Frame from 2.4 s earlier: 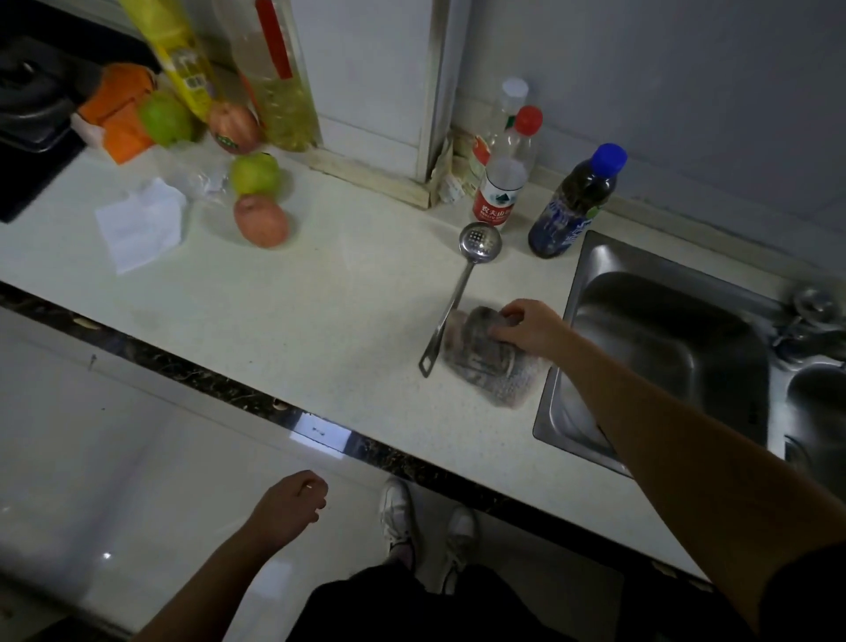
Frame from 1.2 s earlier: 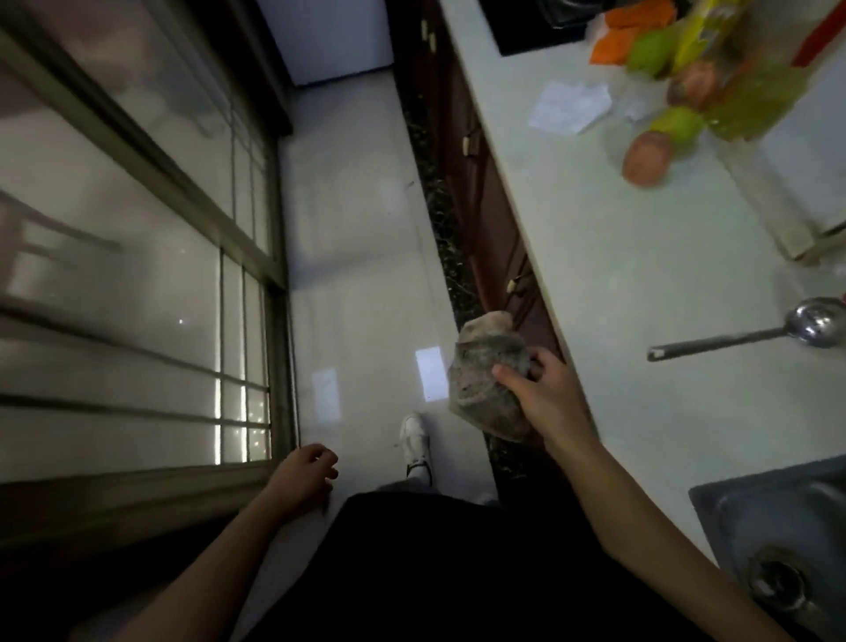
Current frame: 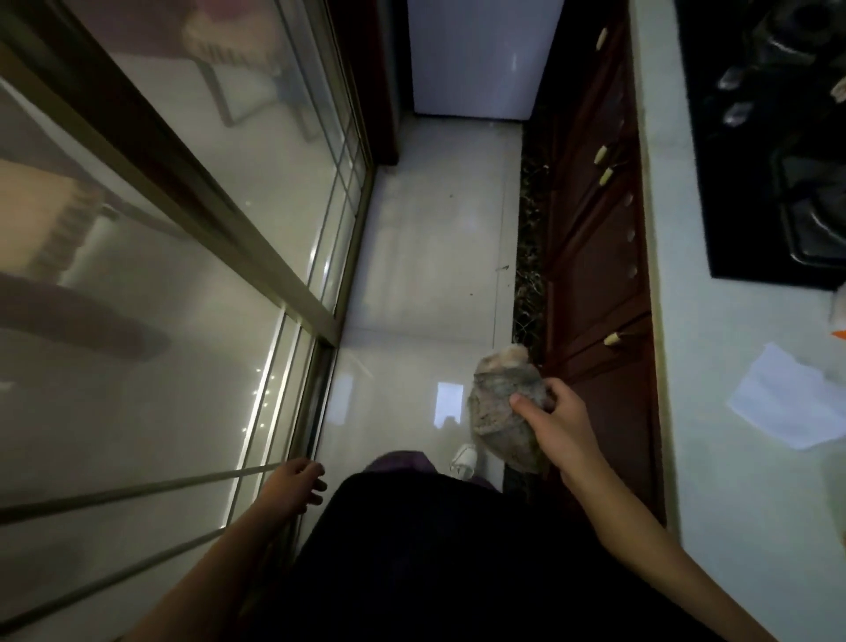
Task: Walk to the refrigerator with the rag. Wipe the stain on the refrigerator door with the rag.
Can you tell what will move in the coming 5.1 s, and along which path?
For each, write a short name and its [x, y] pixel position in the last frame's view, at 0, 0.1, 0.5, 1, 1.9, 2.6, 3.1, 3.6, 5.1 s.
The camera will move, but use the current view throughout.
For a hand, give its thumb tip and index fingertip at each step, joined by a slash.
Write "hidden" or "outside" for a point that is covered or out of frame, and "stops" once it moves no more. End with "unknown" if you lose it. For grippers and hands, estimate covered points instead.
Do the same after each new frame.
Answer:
gray-brown rag: [509, 408] [500, 355] [493, 202] [527, 77] outside outside outside outside outside
left hand: [318, 473]/[323, 484] [312, 453]/[319, 463] [336, 285]/[342, 291] [384, 109]/[389, 116] [414, 3]/[418, 1] outside outside outside outside
right hand: [512, 397]/[520, 389] [502, 344]/[509, 338] [497, 193]/[505, 187] [530, 68]/[537, 69] outside outside outside outside outside

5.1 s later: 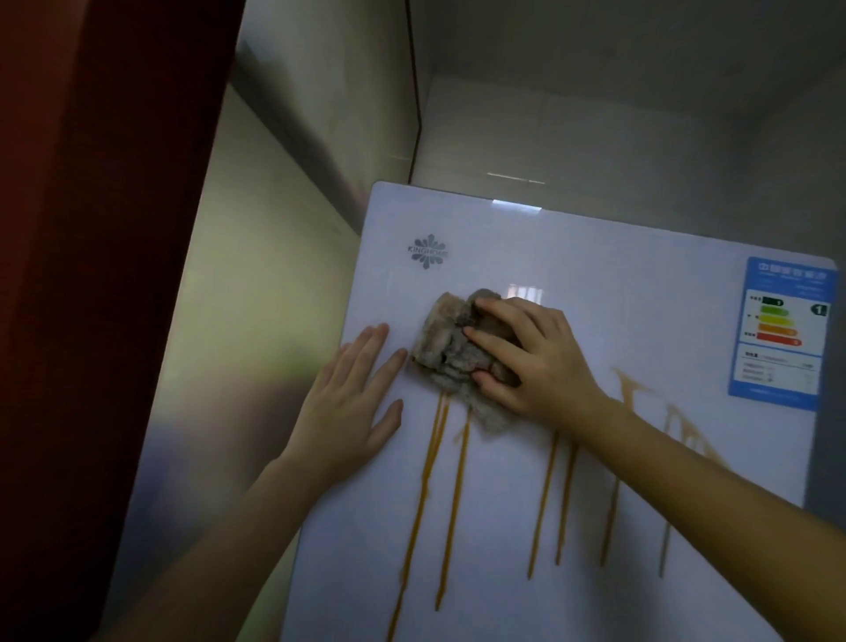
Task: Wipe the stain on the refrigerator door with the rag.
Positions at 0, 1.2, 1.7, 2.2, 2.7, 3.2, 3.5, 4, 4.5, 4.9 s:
gray-brown rag: [464, 355] [456, 281] [471, 261] [449, 288] [399, 315] [438, 402] [503, 314] [492, 409] [455, 476] [435, 429]
left hand: [396, 397]/[395, 346] [396, 398]/[396, 347] [390, 411]/[391, 373] [384, 420]/[383, 378] [386, 420]/[384, 375] [385, 421]/[382, 379] [389, 422]/[383, 375] [389, 423]/[383, 375] [390, 425]/[384, 375] [389, 432]/[385, 377]
right hand: [479, 364]/[477, 325] [460, 303]/[469, 263] [478, 275]/[485, 240] [459, 304]/[461, 267] [414, 331]/[413, 293] [451, 418]/[445, 382] [507, 332]/[518, 295] [508, 422]/[503, 382] [468, 497]/[458, 456] [446, 452]/[445, 410]

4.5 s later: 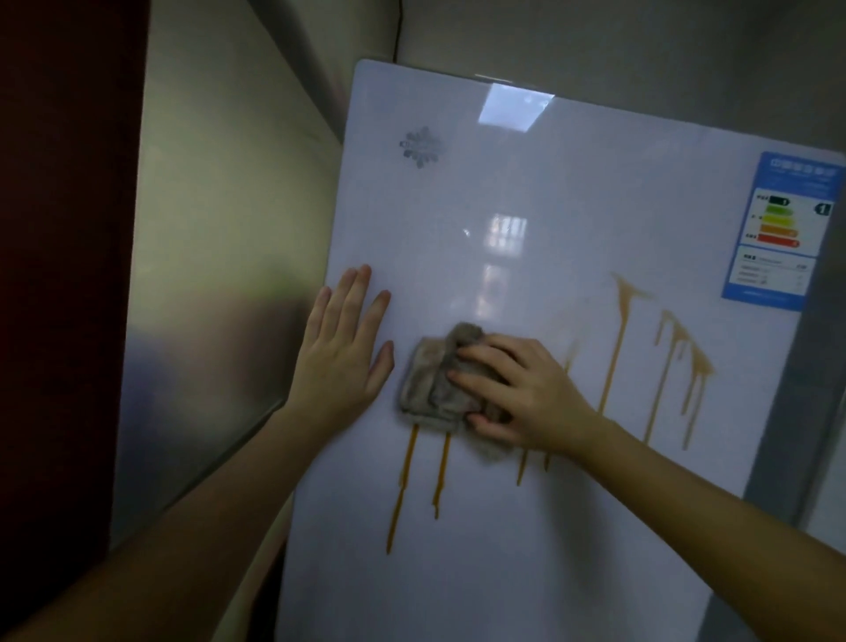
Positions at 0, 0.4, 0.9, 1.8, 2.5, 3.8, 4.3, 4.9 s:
gray-brown rag: [452, 384] [432, 340] [541, 309] [529, 352] [595, 374] [701, 351] [717, 415] [648, 476]
left hand: [386, 337]/[377, 287] [385, 344]/[379, 289] [419, 326]/[411, 286] [466, 304]/[461, 259] [526, 310]/[516, 266] [587, 344]/[577, 296] stops
right hand: [466, 402]/[455, 365] [443, 362]/[442, 320] [549, 324]/[557, 283] [547, 372]/[541, 335] [611, 393]/[599, 354] [700, 371]/[719, 331] [727, 431]/[733, 388] [659, 499]/[652, 457]

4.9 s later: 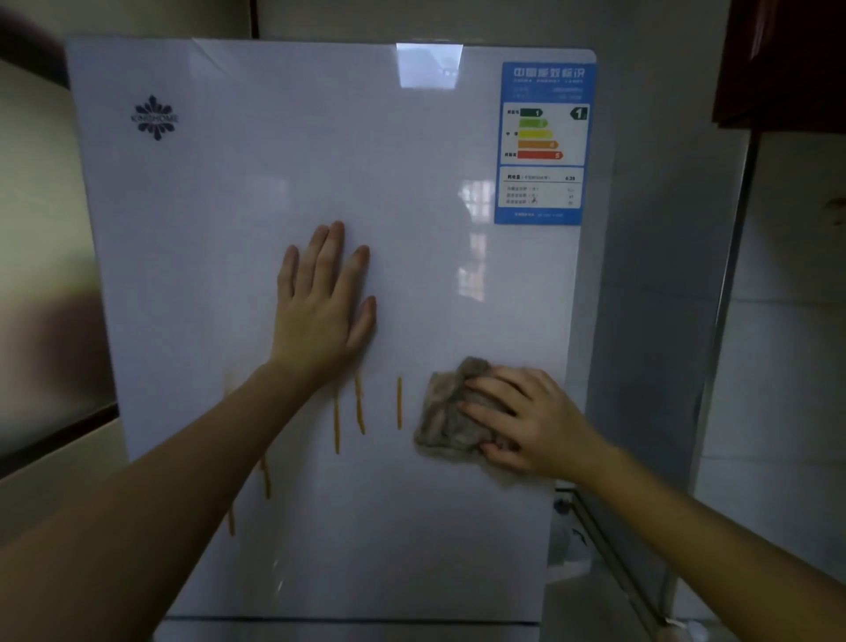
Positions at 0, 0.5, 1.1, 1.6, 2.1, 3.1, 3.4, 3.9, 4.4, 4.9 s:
gray-brown rag: [464, 413] [445, 376] [440, 317] [393, 360] [328, 430] [314, 317] [279, 484] [283, 350] [251, 439] [246, 466]
left hand: [367, 295]/[354, 245] [367, 295]/[354, 245] [367, 294]/[353, 242] [332, 294]/[319, 251] [205, 353]/[184, 310] [202, 362]/[182, 312] [199, 363]/[180, 314] [196, 367]/[179, 318] [183, 412]/[174, 372] [181, 419]/[173, 373]
right hand: [477, 434]/[465, 394] [455, 399]/[454, 356] [446, 337]/[449, 292] [409, 375]/[402, 336] [346, 441]/[333, 410] [329, 334]/[327, 293] [300, 504]/[285, 476] [299, 369]/[295, 331] [272, 453]/[260, 423] [270, 476]/[256, 452]

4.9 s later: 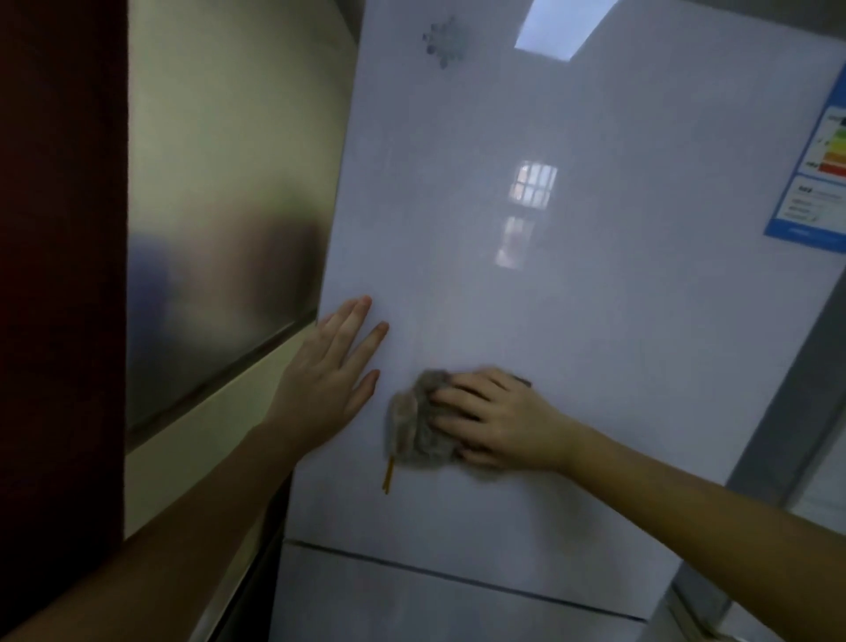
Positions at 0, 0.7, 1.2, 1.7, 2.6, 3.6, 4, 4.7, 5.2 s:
gray-brown rag: [430, 422] [444, 416] [399, 390] [448, 346] [381, 454] [378, 496] [406, 525] [432, 541] [470, 463]
left hand: [374, 364]/[375, 317] [373, 366]/[373, 318] [359, 387]/[357, 343] [362, 389]/[359, 342] [353, 412]/[347, 371] [343, 477]/[339, 438] [345, 475]/[339, 439] [351, 484]/[338, 443] [365, 503]/[355, 457]
right hand: [455, 438]/[441, 411] [463, 434]/[448, 402] [414, 404]/[407, 375] [462, 356]/[463, 325] [395, 468]/[392, 440] [390, 508]/[385, 483] [422, 532]/[415, 510] [445, 553]/[442, 527] [465, 486]/[483, 447]

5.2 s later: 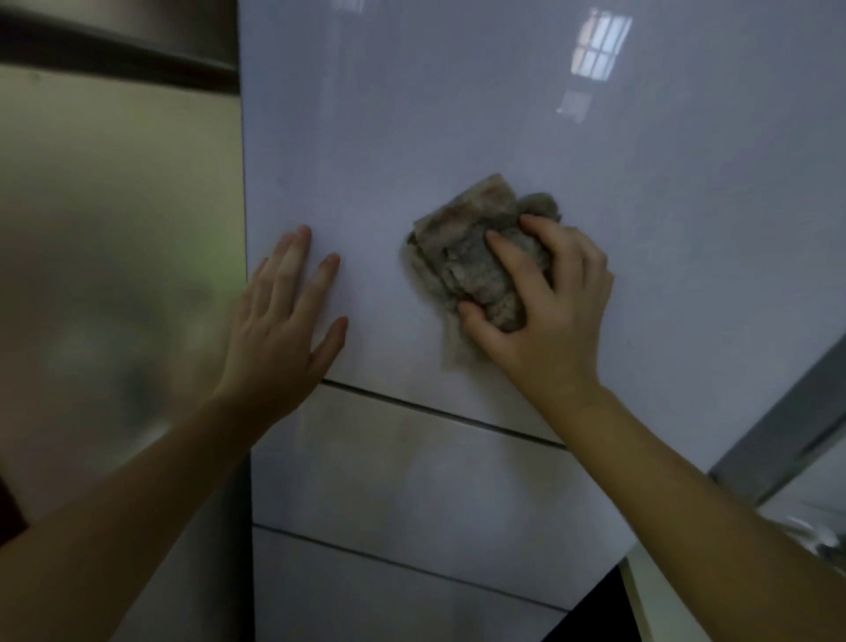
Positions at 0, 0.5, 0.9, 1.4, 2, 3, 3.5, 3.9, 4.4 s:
gray-brown rag: [481, 258] [512, 363] [502, 414] [694, 246] [634, 336] outside outside outside outside
left hand: [339, 313]/[323, 252] [363, 301]/[347, 232] [489, 249]/[494, 169] [490, 248]/[493, 170] [503, 177]/[505, 86] outside outside outside outside
right hand: [471, 290]/[502, 236] [528, 386]/[528, 342] [528, 431]/[508, 409] [702, 278]/[723, 216] [656, 359]/[639, 322] outside outside outside outside

